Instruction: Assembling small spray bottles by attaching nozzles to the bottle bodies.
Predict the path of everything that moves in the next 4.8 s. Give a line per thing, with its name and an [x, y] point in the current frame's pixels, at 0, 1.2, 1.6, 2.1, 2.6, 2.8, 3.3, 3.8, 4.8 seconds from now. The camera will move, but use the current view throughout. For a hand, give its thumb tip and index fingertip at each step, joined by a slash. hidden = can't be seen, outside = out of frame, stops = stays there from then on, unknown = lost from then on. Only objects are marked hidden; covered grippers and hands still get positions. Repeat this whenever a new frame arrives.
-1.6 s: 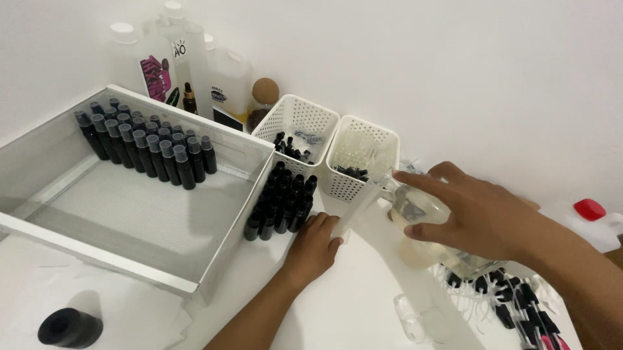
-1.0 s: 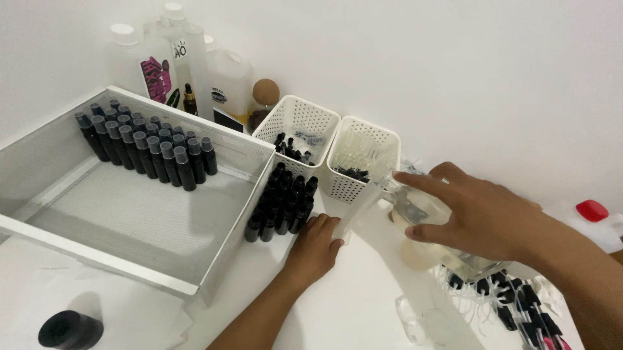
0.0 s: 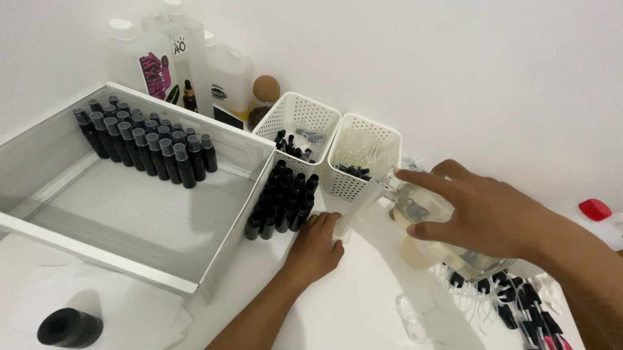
clear glass bottle of yellowish liquid: [442, 226] [442, 225] [442, 225] [441, 224] [441, 227] [439, 226] [393, 234] [388, 220] [389, 219]
plastic squeeze wash bottle: [422, 249] [422, 249] [422, 249] [422, 249] [422, 249] [422, 249] [422, 249] [422, 249] [450, 232]
right hand: [414, 232]/[400, 172] [414, 231]/[400, 172] [414, 231]/[399, 172] [413, 230]/[399, 171] [413, 230]/[401, 171] [411, 230]/[401, 171] [382, 246]/[408, 211] [385, 230]/[438, 180] [440, 244]/[461, 205]

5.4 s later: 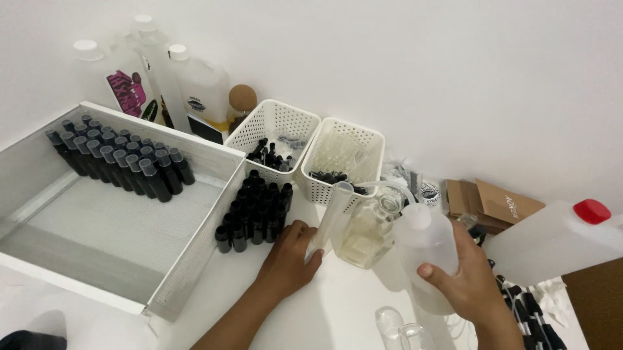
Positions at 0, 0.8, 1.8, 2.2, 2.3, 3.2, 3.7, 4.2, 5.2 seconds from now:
plastic squeeze wash bottle: [427, 255] [431, 258] [441, 260] [439, 260] [438, 260] [425, 260] [426, 261] [424, 261] [379, 264]
left hand: [319, 252]/[315, 236] [319, 252]/[315, 234] [319, 253]/[315, 236] [318, 253]/[314, 236] [318, 253]/[314, 237] [318, 253]/[315, 238] [319, 253]/[315, 238] [318, 253]/[316, 236] [308, 235]/[313, 224]
right hand: [421, 264]/[432, 222] [425, 260]/[437, 225] [435, 261]/[448, 220] [432, 261]/[445, 225] [433, 261]/[444, 226] [418, 261]/[430, 225] [418, 261]/[429, 226] [416, 261]/[429, 226] [461, 278]/[466, 250]

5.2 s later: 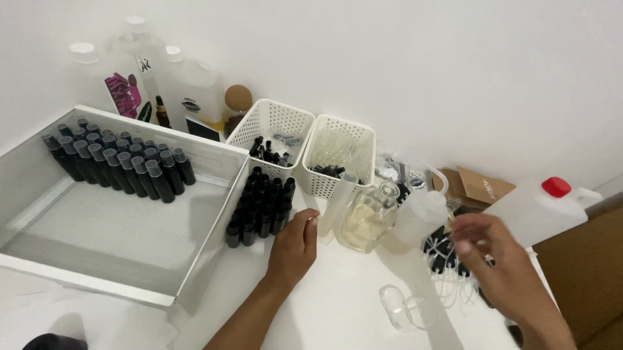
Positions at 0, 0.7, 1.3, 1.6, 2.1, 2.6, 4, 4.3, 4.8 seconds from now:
plastic graduated cylinder: [337, 203] [337, 203] [370, 197] [410, 216] [383, 194] [376, 191] [370, 192] stops
small glass beaker: [404, 308] [331, 229] [306, 208] [326, 214] [335, 215] stops
left hand: [313, 223]/[316, 212] [338, 245]/[321, 210] [309, 227]/[287, 195] [327, 235]/[308, 202] [336, 237]/[322, 204] stops
right hand: [454, 248]/[456, 224] [353, 219]/[367, 184] [382, 177]/[384, 153] [412, 190]/[398, 165] [394, 202]/[391, 185] [389, 197]/[382, 182] [380, 196]/[375, 186] stops

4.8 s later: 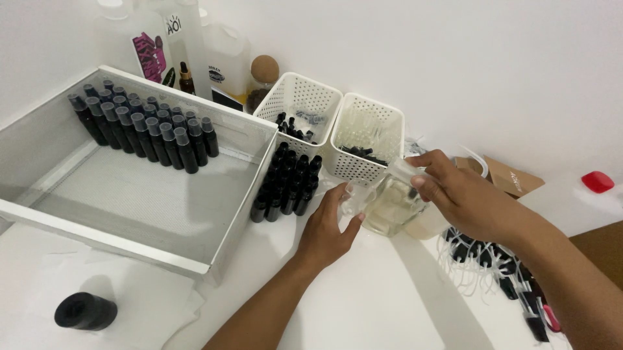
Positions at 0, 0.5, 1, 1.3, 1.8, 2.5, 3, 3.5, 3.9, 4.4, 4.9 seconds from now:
plastic graduated cylinder: [405, 172] [406, 172] [405, 170] [405, 170] [405, 169] [404, 169] [402, 177] [387, 195] [383, 199] [380, 189] [371, 176]
small glass beaker: [353, 197] [354, 198] [354, 198] [353, 198] [354, 198] [354, 199] [355, 200] [353, 200] [355, 201] [352, 200] [340, 188]
left hand: [360, 217]/[349, 186] [360, 216]/[348, 185] [359, 217]/[348, 185] [359, 217]/[347, 184] [359, 217]/[347, 185] [358, 217]/[347, 186] [358, 217]/[348, 186] [357, 216]/[350, 186] [355, 215]/[352, 185] [358, 218]/[345, 187] [350, 206]/[331, 173]
right hand: [419, 178]/[410, 167] [419, 178]/[410, 169] [419, 177]/[411, 168] [419, 176]/[411, 169] [419, 175]/[413, 167] [419, 176]/[413, 167] [413, 183]/[408, 177] [397, 204]/[392, 194] [400, 209]/[394, 195] [382, 193]/[385, 174] [378, 171]/[395, 144]

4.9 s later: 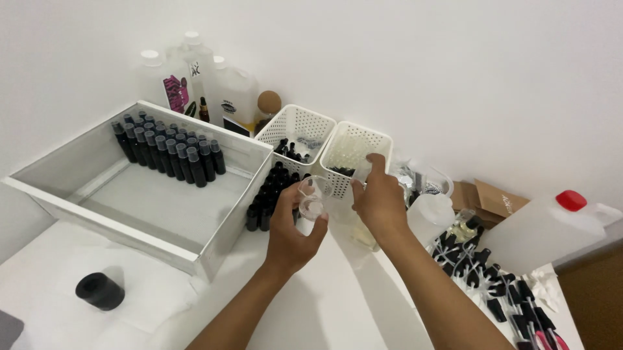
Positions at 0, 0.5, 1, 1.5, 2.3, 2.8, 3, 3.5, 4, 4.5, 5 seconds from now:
small glass beaker: [313, 197] [311, 216] [353, 247] [360, 252] [355, 238] [364, 232] [367, 227] [360, 212] [369, 144] [356, 130] [349, 130]
small black spray bottle body: [252, 219] [252, 219] [252, 219] [252, 211] [268, 236] [309, 159] [319, 150] [307, 142] [321, 151] [329, 154] [330, 155]
left hand: [322, 213]/[306, 184] [327, 236]/[305, 202] [348, 277]/[333, 232] [265, 228]/[261, 202] [272, 243]/[265, 232] [312, 163]/[312, 146] [320, 144]/[318, 132] [306, 141]/[309, 124] [321, 152]/[323, 136] [327, 156]/[330, 138] [329, 157]/[332, 139]
right hand: [352, 185]/[369, 162] [335, 226]/[339, 193] [349, 261]/[359, 229] [351, 260]/[365, 234] [346, 252]/[360, 230] [355, 244]/[368, 221] [358, 239]/[372, 218] [352, 223]/[362, 199] [362, 160]/[374, 125] [356, 144]/[363, 106] [354, 144]/[353, 110]

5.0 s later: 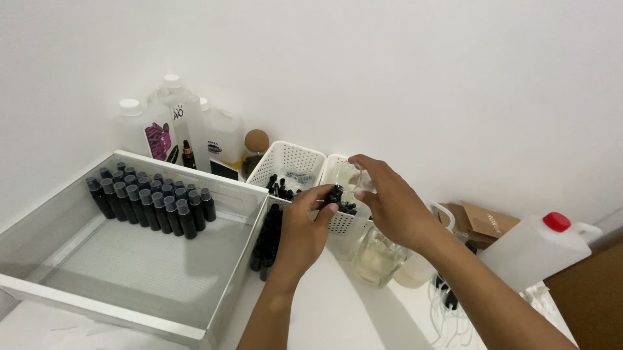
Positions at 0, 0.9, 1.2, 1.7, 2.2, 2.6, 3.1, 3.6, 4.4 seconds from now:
right hand: [360, 192]/[354, 157] [360, 190]/[348, 156] [360, 190]/[348, 156] [360, 190]/[346, 157] [358, 189]/[345, 158] [359, 189]/[344, 157] [358, 190]/[343, 160] stops

